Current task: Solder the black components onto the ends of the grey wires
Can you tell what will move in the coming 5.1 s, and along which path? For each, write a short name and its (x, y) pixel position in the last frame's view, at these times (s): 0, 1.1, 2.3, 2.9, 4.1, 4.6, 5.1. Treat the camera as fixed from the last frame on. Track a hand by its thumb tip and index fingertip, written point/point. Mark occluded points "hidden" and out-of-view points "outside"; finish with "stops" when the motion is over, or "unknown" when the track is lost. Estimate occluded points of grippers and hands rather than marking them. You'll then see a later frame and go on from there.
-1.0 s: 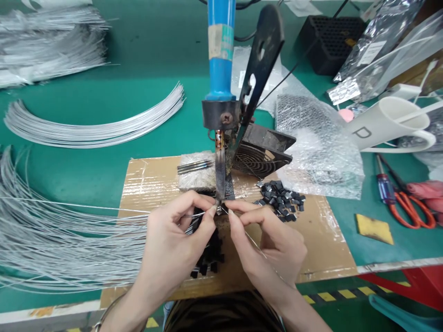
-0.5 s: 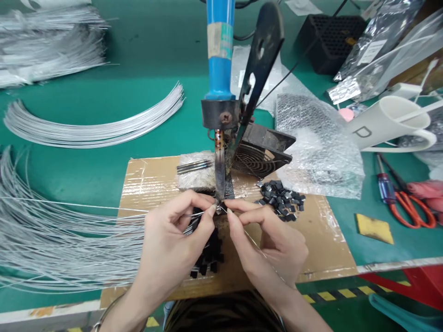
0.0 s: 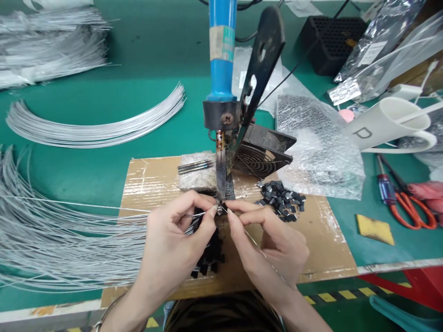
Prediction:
grey wire pair with black connector: (111, 207) (99, 236) hidden hidden hidden hidden hidden
thin solder wire: (258, 247) (344, 218) (327, 230) (319, 221) (318, 222) (265, 254) (261, 255)
pair of grey wires: hidden hidden hidden hidden (61, 131) (85, 254) (93, 264)
left hand: (214, 211)/(217, 217) (196, 229)/(197, 237) (167, 212)/(168, 208) (150, 120)/(143, 109) (101, 130)/(99, 133) (130, 239)/(122, 251) (145, 246)/(137, 261)
right hand: (231, 220)/(233, 227) (373, 212)/(318, 196) (345, 214)/(301, 207) (329, 208)/(293, 208) (321, 208)/(292, 209) (239, 242)/(232, 250) (228, 248)/(231, 259)

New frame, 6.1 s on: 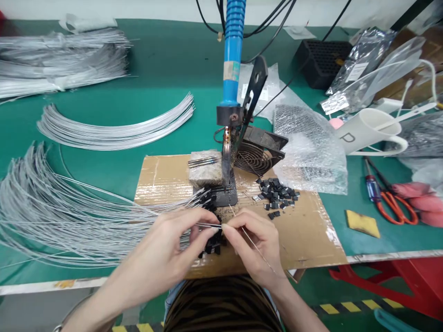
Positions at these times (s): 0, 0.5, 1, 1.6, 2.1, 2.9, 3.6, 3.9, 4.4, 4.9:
thin solder wire: (252, 242) (264, 218) (255, 224) (255, 224) (256, 222) (254, 224) (253, 225) (253, 226) (255, 224) (256, 224)
pair of grey wires: (114, 224) (136, 199) (141, 194) (139, 195) (138, 197) stops
left hand: (209, 232)/(215, 227) (221, 213)/(217, 221) (220, 211)/(217, 222) (218, 215)/(216, 224) (219, 218)/(217, 230) (216, 216)/(218, 222) (215, 214)/(215, 219) (216, 215)/(216, 219) (218, 216)/(218, 224) (217, 218)/(217, 225)
right hand: (225, 226)/(227, 241) (254, 205)/(234, 212) (230, 213)/(224, 213) (229, 215)/(225, 218) (230, 216)/(228, 224) (231, 212)/(227, 220) (227, 214)/(222, 216) (229, 214)/(225, 216) (230, 216)/(227, 221) (231, 216)/(227, 222)

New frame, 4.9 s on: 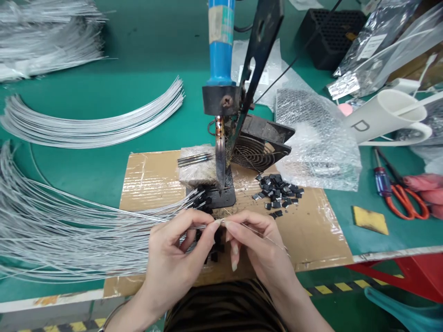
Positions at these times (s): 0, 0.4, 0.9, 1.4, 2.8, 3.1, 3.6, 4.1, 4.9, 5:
thin solder wire: (258, 232) (255, 236) (293, 220) (296, 232) hidden (267, 248) (262, 236) (260, 228) stops
pair of grey wires: (111, 212) (111, 214) (113, 213) (114, 212) (121, 207) (122, 205) (124, 200) (125, 197) (120, 196) (120, 196)
small black connector: hidden hidden (260, 197) (263, 198) (227, 214) (227, 209) (225, 200) (223, 195) stops
left hand: (212, 225)/(213, 233) (213, 224)/(214, 230) (209, 221)/(210, 222) (210, 220)/(210, 224) (216, 216)/(218, 223) (217, 210)/(217, 217) (217, 202)/(217, 209) (213, 197)/(214, 201) (224, 183)/(215, 183) (225, 184)/(215, 184)
right hand: (229, 224)/(224, 230) (228, 223)/(222, 224) (258, 201)/(254, 194) (262, 201)/(262, 199) unknown

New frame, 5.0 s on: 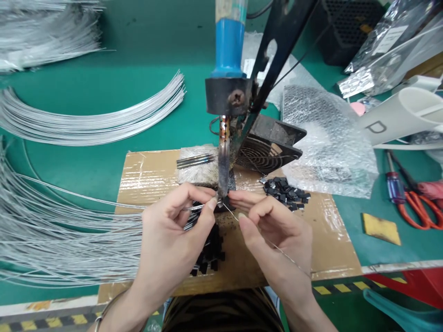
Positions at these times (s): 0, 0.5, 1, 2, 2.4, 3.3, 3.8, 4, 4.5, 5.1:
left hand: (227, 190)/(217, 189) (214, 202)/(216, 209) (215, 202)/(216, 208) (215, 202)/(216, 209) (216, 203)/(217, 209) (215, 203)/(216, 210) stops

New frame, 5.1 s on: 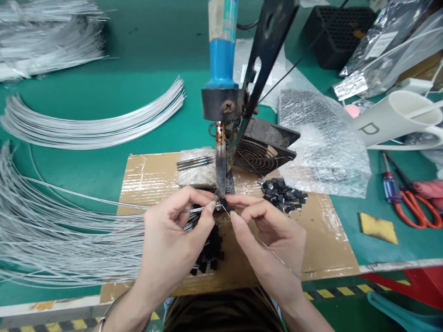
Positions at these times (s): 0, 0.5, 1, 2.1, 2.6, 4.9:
left hand: (214, 205)/(215, 212) (214, 204)/(216, 214) (214, 205)/(214, 215) (213, 205)/(214, 212) (212, 207)/(213, 214) (126, 177)/(126, 170)

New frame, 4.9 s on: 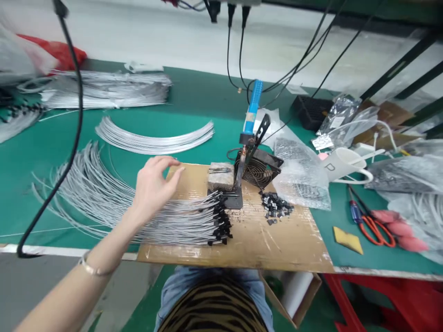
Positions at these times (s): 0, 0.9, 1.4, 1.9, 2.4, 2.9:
thin solder wire: hidden hidden hidden (272, 276) (273, 252) (277, 243)
pair of grey wires: hidden (163, 143) (158, 186) (178, 218) (176, 224) (179, 230)
left hand: (184, 168)/(182, 165) (182, 138)/(178, 131) (181, 186)/(182, 191) (196, 225)/(200, 233) (201, 228)/(200, 240) (200, 239)/(182, 256)

